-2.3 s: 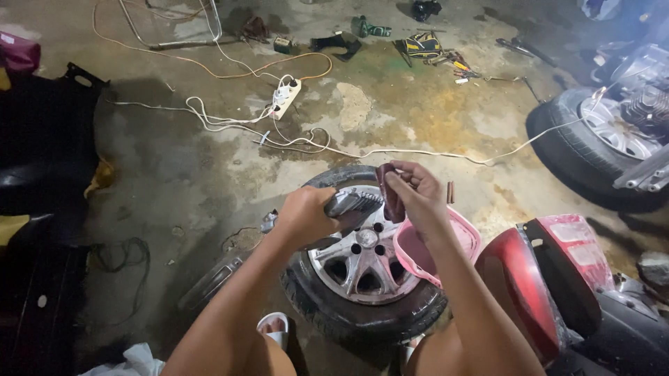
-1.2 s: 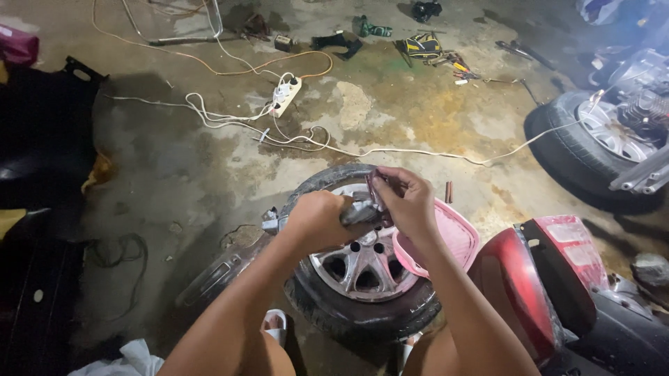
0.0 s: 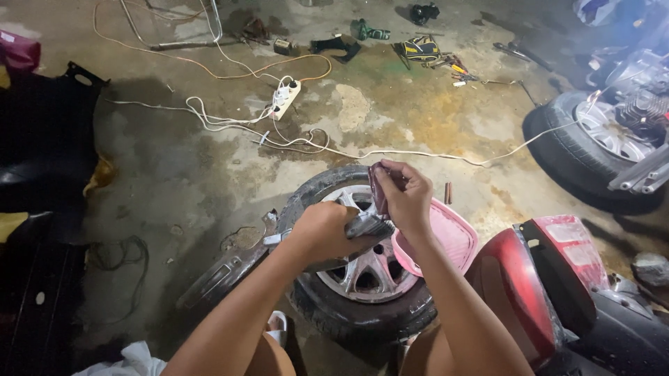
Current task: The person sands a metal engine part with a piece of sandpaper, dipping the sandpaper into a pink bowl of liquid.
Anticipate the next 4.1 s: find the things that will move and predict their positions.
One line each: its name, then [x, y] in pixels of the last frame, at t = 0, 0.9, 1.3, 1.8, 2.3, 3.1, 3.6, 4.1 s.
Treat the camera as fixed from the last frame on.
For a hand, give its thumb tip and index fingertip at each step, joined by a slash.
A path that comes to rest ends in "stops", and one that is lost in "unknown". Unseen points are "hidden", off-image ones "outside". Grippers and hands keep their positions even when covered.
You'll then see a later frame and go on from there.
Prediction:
finned gray metal engine cover: [356, 230] [341, 205] [334, 199] [338, 198] [371, 213] [374, 211] [366, 203] [372, 206]
dark red folded sandpaper: [378, 188] [421, 233] [427, 249] [421, 233] [429, 178] [393, 186] [388, 184] [390, 181]
left hand: [370, 245]/[354, 228] [345, 210]/[325, 215] [344, 206]/[321, 211] [342, 206]/[328, 205] [379, 223]/[359, 218] [379, 222]/[362, 214] [371, 218]/[359, 209] [381, 222]/[363, 216]
right hand: [372, 174]/[375, 165] [422, 232]/[422, 222] [426, 249]/[430, 241] [415, 245]/[421, 241] [428, 184]/[431, 179] [402, 187]/[398, 187] [404, 188]/[396, 187] [399, 185]/[389, 185]

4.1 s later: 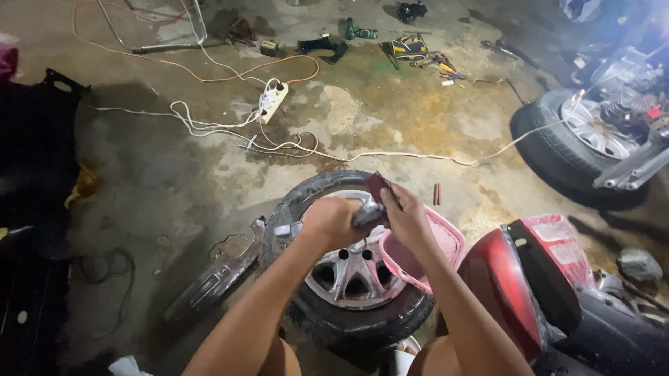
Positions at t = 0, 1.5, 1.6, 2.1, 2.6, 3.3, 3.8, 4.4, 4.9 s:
finned gray metal engine cover: [361, 216] [349, 214] [343, 208] [345, 207] [351, 220] [334, 202] [332, 202] [326, 213] [327, 214]
dark red folded sandpaper: [378, 191] [386, 202] [401, 201] [382, 202] [373, 201] [413, 201] [407, 208] [406, 204] [412, 204]
left hand: [371, 232]/[353, 226] [353, 227]/[343, 221] [349, 216]/[335, 216] [355, 218]/[338, 215] [357, 235]/[344, 228] [341, 210]/[325, 213] [344, 207]/[331, 202] [339, 210]/[328, 208] [336, 214]/[330, 207]
right hand: [388, 195]/[378, 196] [387, 197]/[393, 216] [403, 195]/[408, 212] [390, 196]/[392, 211] [376, 199]/[379, 212] [409, 202]/[416, 218] [404, 208]/[410, 226] [405, 207]/[412, 223] [410, 206]/[420, 227]

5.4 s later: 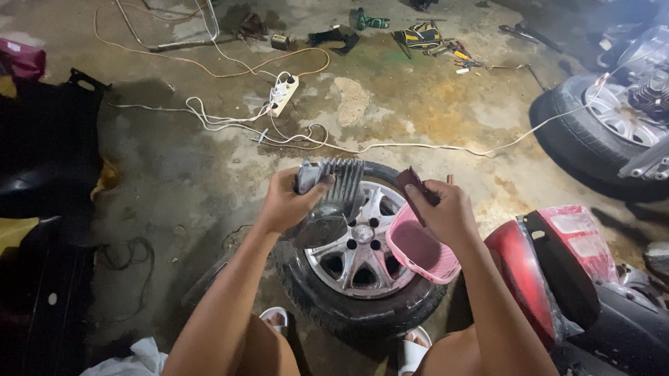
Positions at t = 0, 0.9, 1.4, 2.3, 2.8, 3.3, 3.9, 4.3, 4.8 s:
finned gray metal engine cover: [325, 203] [313, 187] [300, 204] [336, 283] [343, 288] [357, 299] stops
dark red folded sandpaper: [413, 190] [423, 204] [422, 248] [418, 252] [429, 239] [433, 234] [441, 241] [436, 221] [437, 224]
left hand: [332, 189]/[325, 194] [311, 160]/[296, 183] [301, 183]/[288, 206] [329, 246]/[317, 257] [340, 254]/[317, 252] [346, 267]/[330, 260] stops
right hand: [412, 192]/[420, 211] [424, 205]/[428, 204] [426, 249]/[427, 245] [413, 258]/[422, 249] [428, 250]/[434, 234] [431, 243]/[435, 229] [437, 242]/[444, 236] [433, 222]/[438, 219] [435, 224]/[439, 222]

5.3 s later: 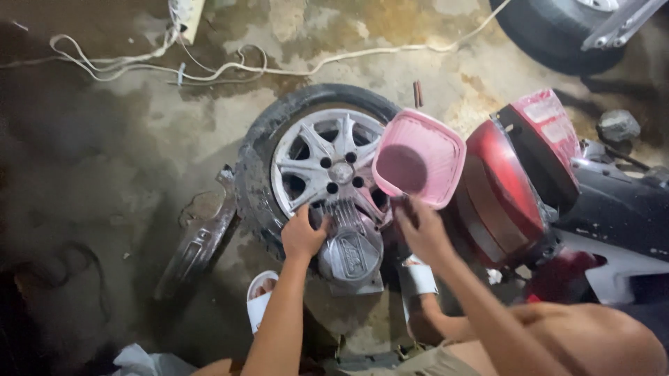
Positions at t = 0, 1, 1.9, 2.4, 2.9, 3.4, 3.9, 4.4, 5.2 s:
dark red folded sandpaper: [403, 211] [371, 215] [382, 232] [375, 229] [400, 185] [407, 162] [376, 211] [360, 210] [363, 214]
right hand: [394, 209]/[400, 198] [362, 213]/[370, 203] [374, 231]/[382, 224] [370, 223]/[375, 220] [394, 177]/[396, 189] [402, 168]/[408, 159] [364, 213]/[370, 203] [354, 217]/[362, 206] [361, 218]/[367, 211]

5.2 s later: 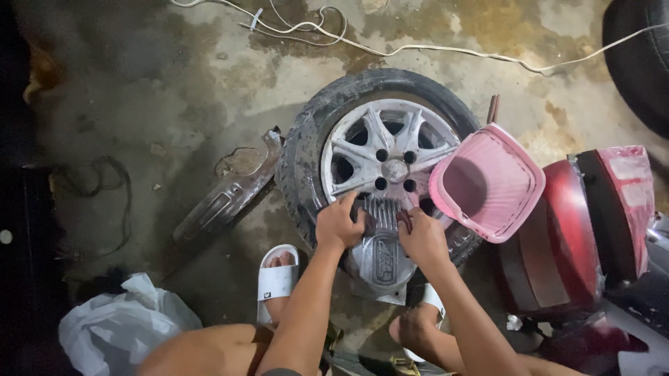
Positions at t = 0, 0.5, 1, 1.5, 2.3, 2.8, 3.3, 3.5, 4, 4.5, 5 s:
dark red folded sandpaper: [405, 221] [399, 211] [404, 218] [403, 221] [406, 222] [402, 201] [404, 223] [401, 215] [400, 221] [402, 237] [398, 212]
right hand: [403, 225]/[409, 219] [396, 214]/[400, 210] [400, 222]/[404, 214] [401, 223]/[403, 218] [401, 221]/[406, 214] [397, 200]/[406, 198] [402, 211]/[404, 212] [403, 212]/[400, 204] [399, 211]/[399, 208] [398, 222]/[397, 216] [399, 199]/[397, 197]

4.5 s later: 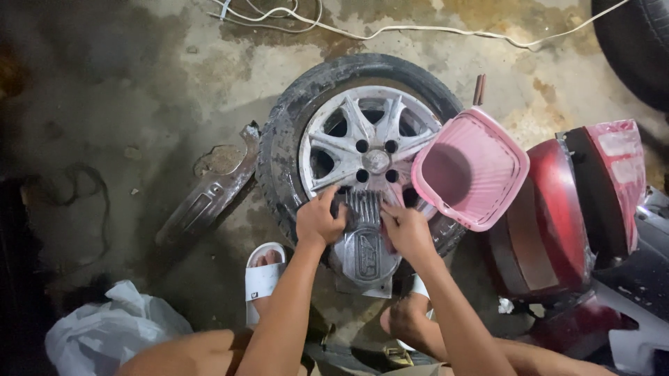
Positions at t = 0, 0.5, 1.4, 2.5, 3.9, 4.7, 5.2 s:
dark red folded sandpaper: [386, 230] [382, 203] [386, 227] [443, 176] [467, 174] [443, 163] [401, 194]
right hand: [381, 215]/[380, 208] [382, 191]/[381, 188] [385, 217]/[382, 210] [421, 180]/[460, 167] [460, 167]/[465, 159] [432, 162]/[430, 167] [387, 203]/[399, 197]

